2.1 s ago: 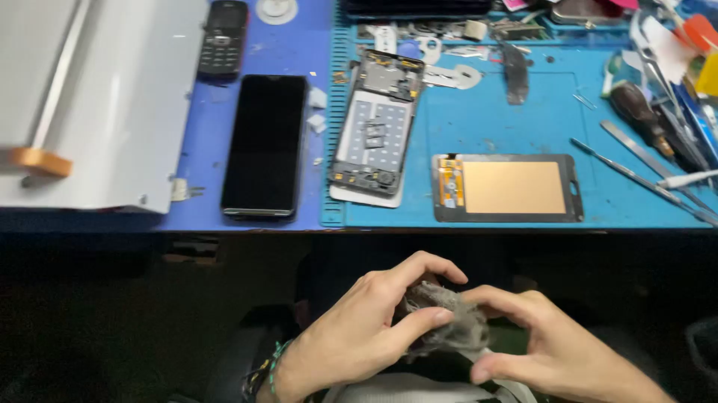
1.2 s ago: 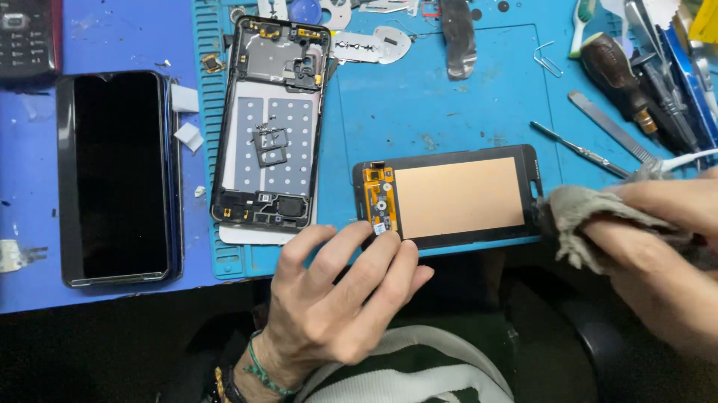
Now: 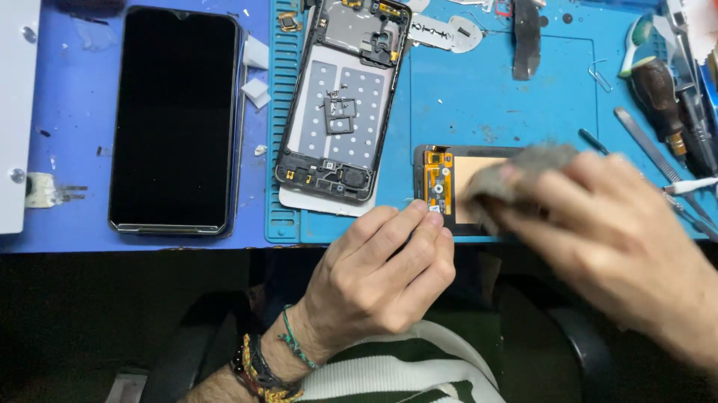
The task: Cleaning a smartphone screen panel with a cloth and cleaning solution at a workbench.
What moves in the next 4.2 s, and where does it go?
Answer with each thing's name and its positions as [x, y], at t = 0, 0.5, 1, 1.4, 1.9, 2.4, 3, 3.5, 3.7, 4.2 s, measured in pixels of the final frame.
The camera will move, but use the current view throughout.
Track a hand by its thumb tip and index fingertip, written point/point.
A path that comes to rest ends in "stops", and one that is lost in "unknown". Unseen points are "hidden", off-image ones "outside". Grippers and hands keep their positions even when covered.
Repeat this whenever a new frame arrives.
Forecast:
gray frayed cleaning cloth: [516, 181] [526, 203] [522, 212] [501, 200] [523, 194] [540, 195] [545, 178] [576, 210] [546, 223] [523, 177]
copper-backed phone screen panel: [496, 188] [504, 189] [516, 188] [511, 187] [510, 192] [510, 193] [511, 195] [516, 189] [515, 189] [509, 195]
left hand: [444, 242]/[447, 238] [442, 237]/[448, 236] [442, 237]/[452, 236] [438, 240]/[450, 235] [442, 238]/[453, 236] [445, 237]/[451, 240] [447, 242]/[453, 245] [445, 241]/[451, 244] [443, 240]/[452, 242] [452, 244]/[459, 251]
right hand: [519, 228]/[495, 200] [543, 260]/[521, 232] [539, 258]/[517, 228] [519, 242]/[494, 220] [551, 241]/[518, 213] [582, 227]/[543, 204] [569, 223]/[541, 186] [609, 253]/[579, 229] [572, 273]/[551, 247] [547, 217]/[514, 187]

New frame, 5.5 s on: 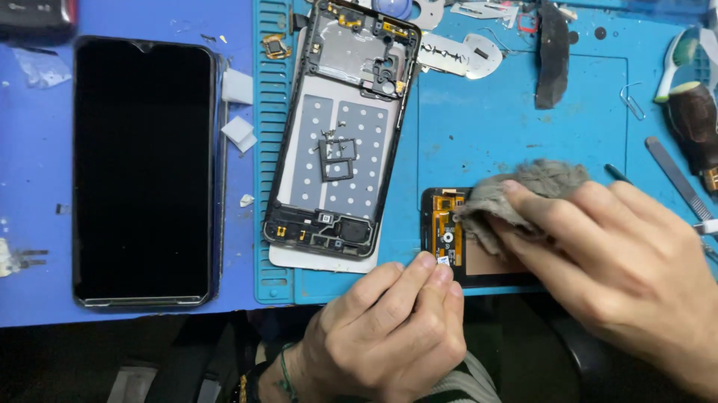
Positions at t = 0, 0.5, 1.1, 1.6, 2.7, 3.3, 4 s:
gray frayed cleaning cloth: [516, 201] [556, 216] [523, 201] [526, 200] [519, 201] [495, 201] [546, 201]
right hand: [522, 249]/[507, 218] [548, 232]/[556, 221] [546, 242]/[525, 212] [579, 238]/[520, 204] [563, 246]/[516, 207] [552, 243]/[494, 209] [580, 250]/[545, 209]

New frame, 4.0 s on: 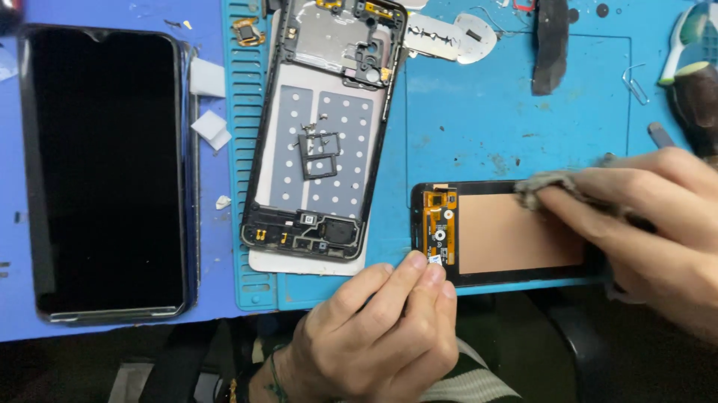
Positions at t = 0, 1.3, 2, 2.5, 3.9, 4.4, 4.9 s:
gray frayed cleaning cloth: [546, 187] [599, 195] [591, 237] [608, 214] [609, 217] [614, 250] [612, 200]
copper-backed phone screen panel: [508, 233] [526, 231] [534, 235] [554, 238] stops
left hand: [440, 274]/[453, 291] [438, 281]/[451, 298] [442, 286]/[452, 300] [438, 293]/[451, 297] [438, 298]/[451, 297] [435, 293]/[447, 296] [432, 291]/[446, 293]
right hand: [581, 239]/[545, 196] [643, 226]/[599, 198] [639, 285]/[594, 250] [647, 264]/[614, 226] [672, 277]/[627, 221] [663, 311]/[621, 247] [653, 255]/[623, 198]

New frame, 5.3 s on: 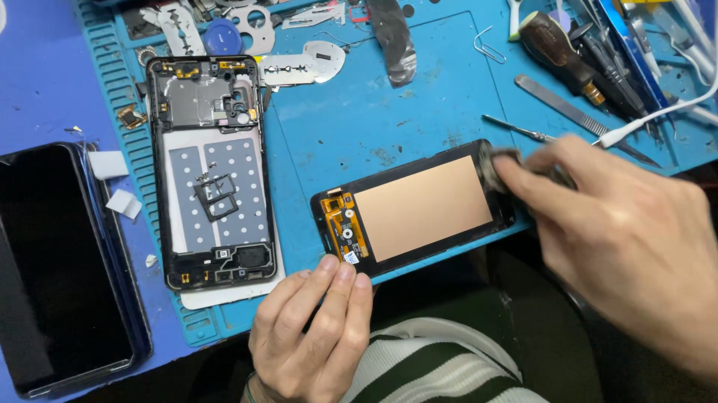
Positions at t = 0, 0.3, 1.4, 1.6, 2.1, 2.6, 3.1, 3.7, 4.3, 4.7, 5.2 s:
gray frayed cleaning cloth: [499, 166] [493, 145] [496, 145] [496, 169] [566, 345] [423, 399] outside outside outside outside outside
copper-backed phone screen panel: [412, 210] [412, 211] [414, 212] [412, 209] [403, 211] [418, 192] stops
clear spray bottle: hidden hidden hidden hidden hidden hidden hidden outside outside [119, 323] outside
left hand: [364, 280]/[371, 282] [364, 284]/[371, 282] [365, 282]/[372, 283] [366, 285]/[373, 286] [357, 286]/[363, 288] outside/[413, 373] outside outside outside unknown
right hand: [549, 201]/[504, 161] [540, 180]/[498, 143] [546, 174]/[487, 138] [566, 204]/[508, 171] [592, 342]/[567, 356] [465, 388]/[441, 389] unknown

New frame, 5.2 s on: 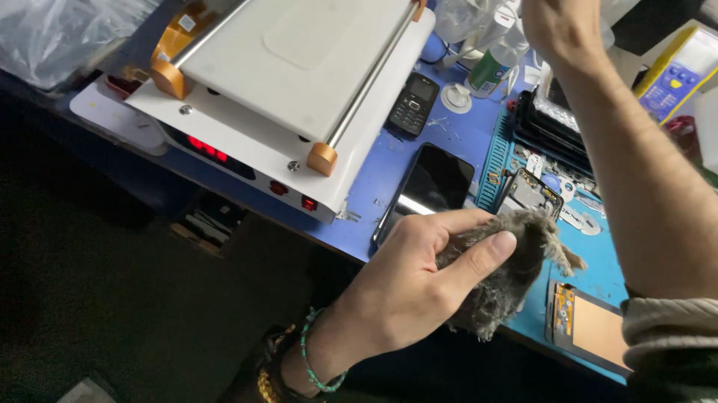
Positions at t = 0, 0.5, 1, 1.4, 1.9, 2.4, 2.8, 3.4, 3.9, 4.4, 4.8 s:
gray frayed cleaning cloth: [510, 272] [493, 274] [552, 346] outside outside outside outside [679, 400] [628, 339] [631, 370] [620, 344]
copper-backed phone screen panel: [592, 328] [592, 328] [592, 328] [592, 328] [592, 328] [610, 353] [589, 332] [586, 318] [572, 310] stops
clear spray bottle: [497, 133] [435, 44] hidden hidden hidden hidden hidden hidden hidden hidden hidden
left hand: [506, 247]/[515, 260] [495, 254]/[500, 260] [550, 324]/[547, 304] [590, 401]/[587, 349] outside [635, 392]/[645, 346] [611, 371]/[615, 322] [615, 360]/[616, 315] [613, 356]/[608, 311] stops

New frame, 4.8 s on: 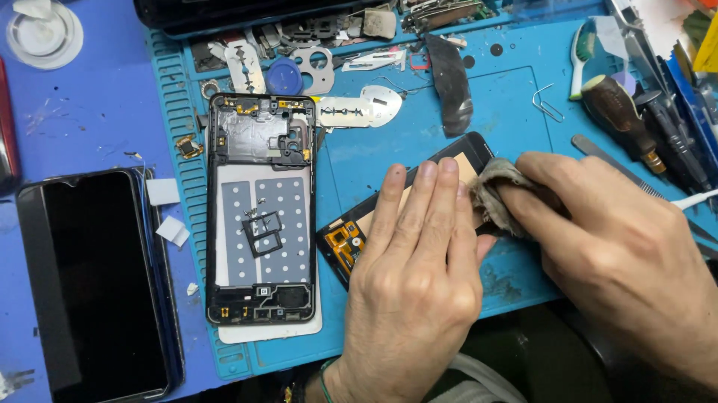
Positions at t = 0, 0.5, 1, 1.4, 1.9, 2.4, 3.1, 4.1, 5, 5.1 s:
gray frayed cleaning cloth: [505, 197] [526, 207] [523, 218] [498, 189] [510, 181] [507, 184] [518, 212] [526, 224] [518, 201] [530, 211]
right hand: [542, 239]/[508, 196] [549, 229]/[514, 195] [556, 250]/[522, 204] [534, 223]/[501, 184] [538, 215]/[506, 176] [545, 212]/[508, 173] [551, 242]/[510, 191] [570, 249]/[521, 211] [561, 228]/[511, 192] [574, 239]/[520, 205]

